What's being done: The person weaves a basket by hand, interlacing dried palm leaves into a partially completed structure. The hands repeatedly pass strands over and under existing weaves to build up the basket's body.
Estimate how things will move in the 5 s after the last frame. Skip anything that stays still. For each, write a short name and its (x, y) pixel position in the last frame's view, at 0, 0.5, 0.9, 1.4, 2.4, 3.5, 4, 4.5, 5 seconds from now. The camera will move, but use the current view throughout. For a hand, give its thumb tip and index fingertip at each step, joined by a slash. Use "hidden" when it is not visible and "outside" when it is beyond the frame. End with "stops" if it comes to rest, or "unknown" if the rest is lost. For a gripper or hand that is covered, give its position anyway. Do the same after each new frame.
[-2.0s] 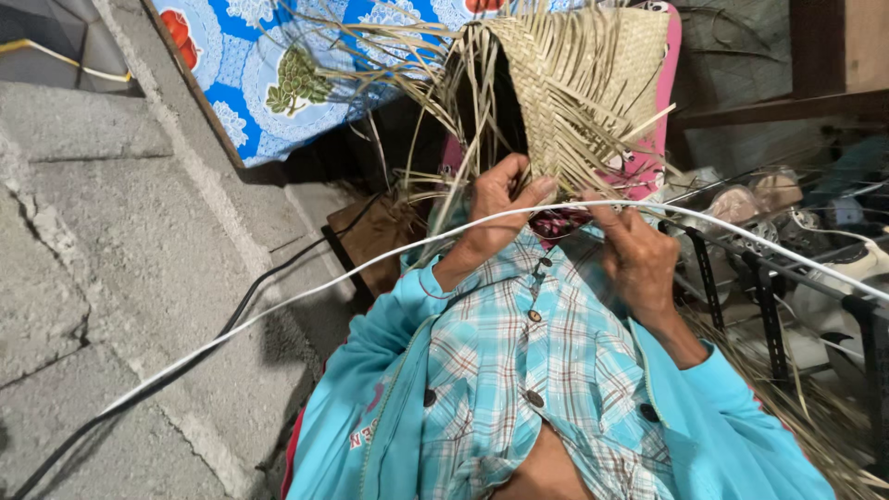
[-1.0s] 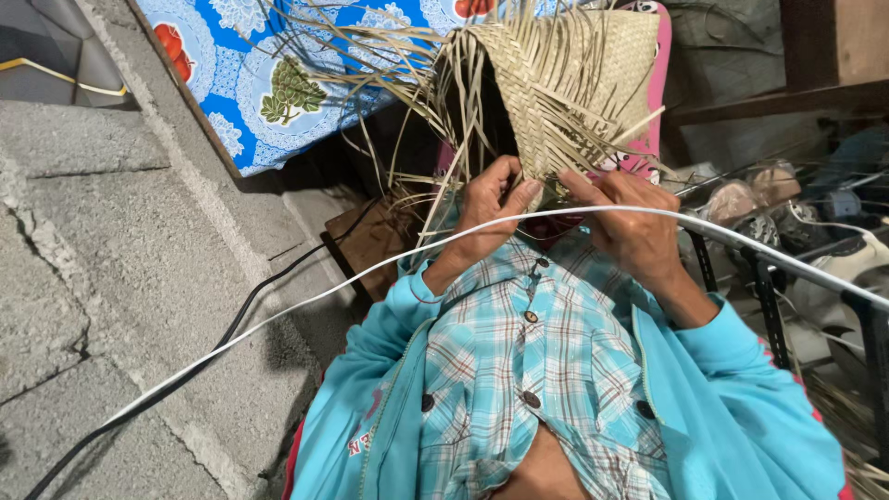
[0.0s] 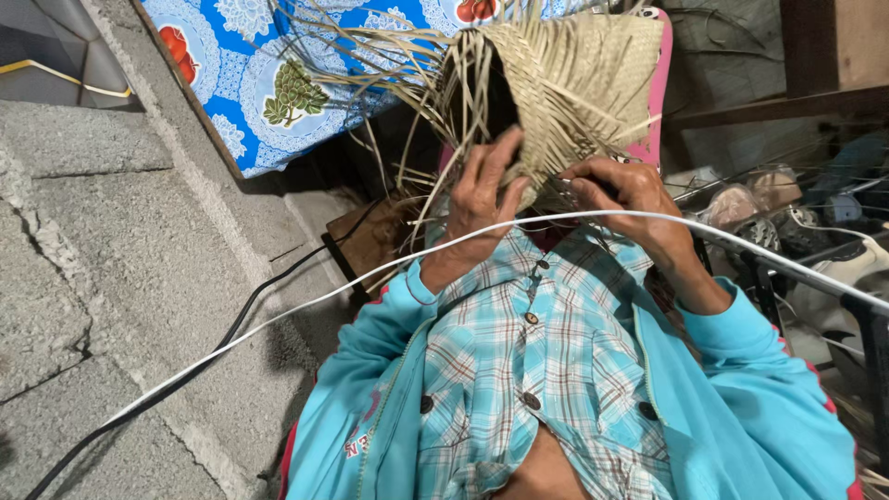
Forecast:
partly woven palm-leaf basket: (569, 97) (559, 98) (557, 95) (559, 100) (555, 97) (547, 93) (545, 94) (551, 94) (559, 88)
left hand: (526, 181)/(515, 133) (496, 164)/(510, 154) (498, 169)/(507, 158) (506, 175)/(509, 165) (501, 186)/(500, 177) (495, 156)/(490, 158) (458, 136)/(469, 139) (499, 152)/(505, 148) (512, 165)/(516, 170)
right hand: (574, 185)/(566, 179) (570, 187)/(569, 170) (561, 172)/(560, 163) (531, 194)/(537, 181) (528, 196)/(536, 189) (538, 182)/(539, 180) (535, 183)/(537, 179) (550, 201)/(541, 177) (559, 199)/(550, 185)

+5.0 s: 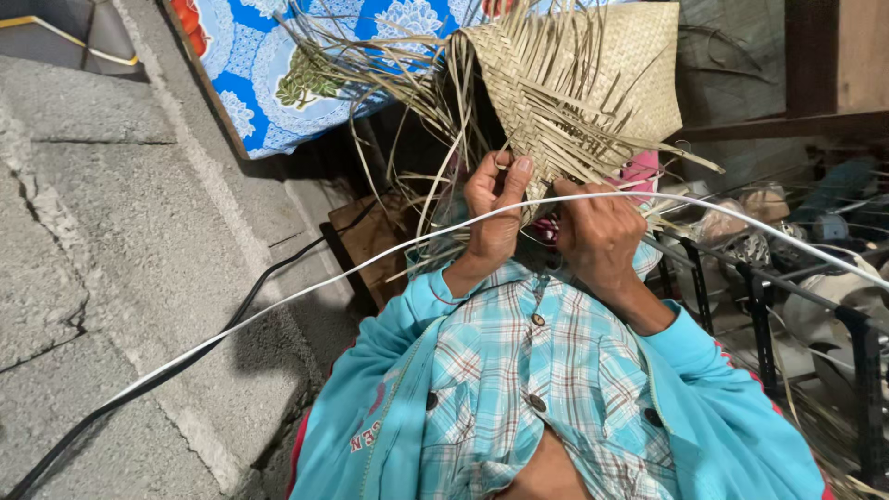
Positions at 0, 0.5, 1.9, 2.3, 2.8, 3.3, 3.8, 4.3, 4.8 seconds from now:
left hand: (524, 163)/(527, 168) (523, 182)/(524, 164) (512, 176)/(510, 172) (515, 177)/(511, 173) (518, 175)/(511, 171) (525, 172)/(520, 165) (530, 163)/(523, 147) (531, 168)/(504, 145) (534, 170)/(522, 170)
right hand: (569, 199)/(561, 184) (557, 198)/(556, 184) (541, 188)/(544, 185) (542, 183)/(545, 180) (545, 181)/(549, 183) (546, 180)/(549, 178) (565, 199)/(553, 172) (563, 204)/(548, 170) (571, 213)/(552, 176)

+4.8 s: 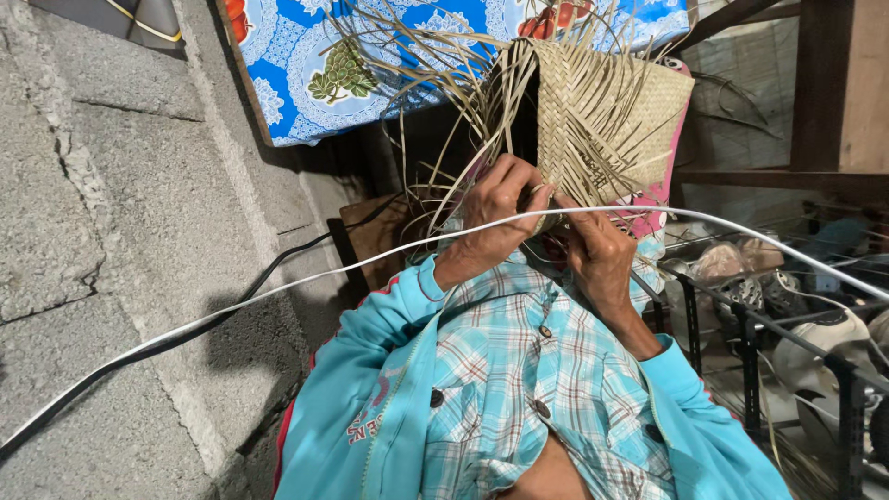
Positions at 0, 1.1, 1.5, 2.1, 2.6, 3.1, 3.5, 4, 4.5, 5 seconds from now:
thin gray metal weaving tool: (643, 285) (644, 286) (646, 297) (658, 293) (668, 290) (662, 290) (647, 279) (642, 272) (642, 275) hidden
left hand: (547, 187)/(534, 186) (543, 190)/(534, 183) (548, 185)/(538, 173) (560, 213)/(546, 184) (553, 190)/(555, 186) (554, 191)/(552, 191) (552, 194)/(555, 192) (538, 191)/(542, 169) (557, 205)/(569, 194) (551, 203)/(547, 195)
right hand: (576, 233)/(563, 196) (572, 235)/(561, 197) (575, 239)/(562, 204) (616, 267)/(593, 227) (589, 239)/(574, 203) (586, 244)/(574, 207) (575, 231)/(571, 208) (571, 218)/(574, 208) (569, 224)/(569, 207) (568, 215)/(573, 211)

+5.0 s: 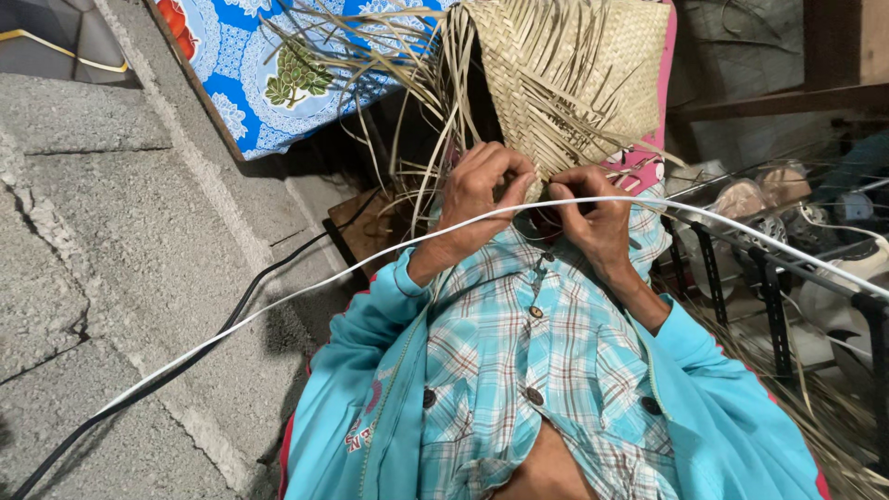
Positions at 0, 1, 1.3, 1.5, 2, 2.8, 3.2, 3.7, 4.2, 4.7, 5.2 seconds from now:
thin gray metal weaving tool: hidden hidden hidden hidden hidden hidden hidden (658, 251) (657, 247) (658, 253) (634, 244)
left hand: (531, 179)/(526, 172) (521, 175)/(519, 169) (526, 172)/(521, 167) (525, 176)/(522, 170) (532, 174)/(529, 163) (537, 180)/(536, 169) (527, 156)/(524, 174) stops
right hand: (555, 188)/(559, 183) (551, 182)/(558, 180) (554, 181)/(560, 181) (554, 184)/(562, 184) (554, 184)/(560, 183) (575, 210)/(558, 181) (627, 218)/(615, 196) (568, 202)/(551, 171) (565, 205)/(548, 170) (568, 208)/(550, 172) (564, 191)/(551, 172)

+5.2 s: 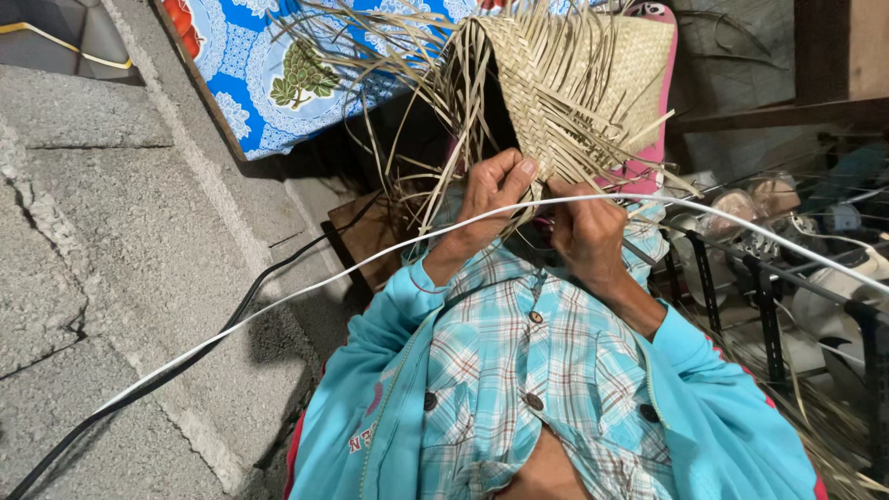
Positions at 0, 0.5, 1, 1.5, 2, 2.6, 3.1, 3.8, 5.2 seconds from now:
left hand: (532, 164)/(531, 186) (538, 174)/(530, 187) (514, 178)/(523, 170) (531, 180)/(535, 167) (528, 179)/(526, 171) (473, 141)/(477, 149) (449, 147)/(456, 144) (518, 175)/(522, 174) (523, 174)/(526, 171)
right hand: (566, 198)/(555, 180) (558, 193)/(552, 178) (556, 184)/(560, 174) (552, 183)/(558, 176) (553, 186)/(555, 178) (553, 186)/(555, 178) (552, 189)/(554, 178) (562, 185)/(562, 178) (564, 186)/(564, 179)

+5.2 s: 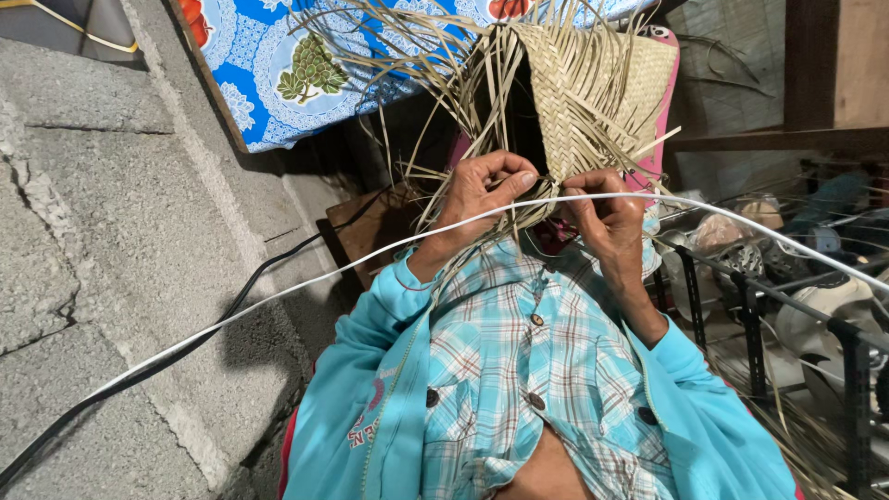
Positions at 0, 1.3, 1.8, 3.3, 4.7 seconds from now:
left hand: (532, 177)/(534, 175) (533, 180)/(535, 179) (542, 175)/(539, 181) (549, 171)/(553, 189) (558, 193)/(557, 178)
right hand: (570, 191)/(570, 185) (576, 193)/(576, 187) (573, 200)/(564, 184) (679, 299)/(665, 258) (586, 238)/(564, 200)

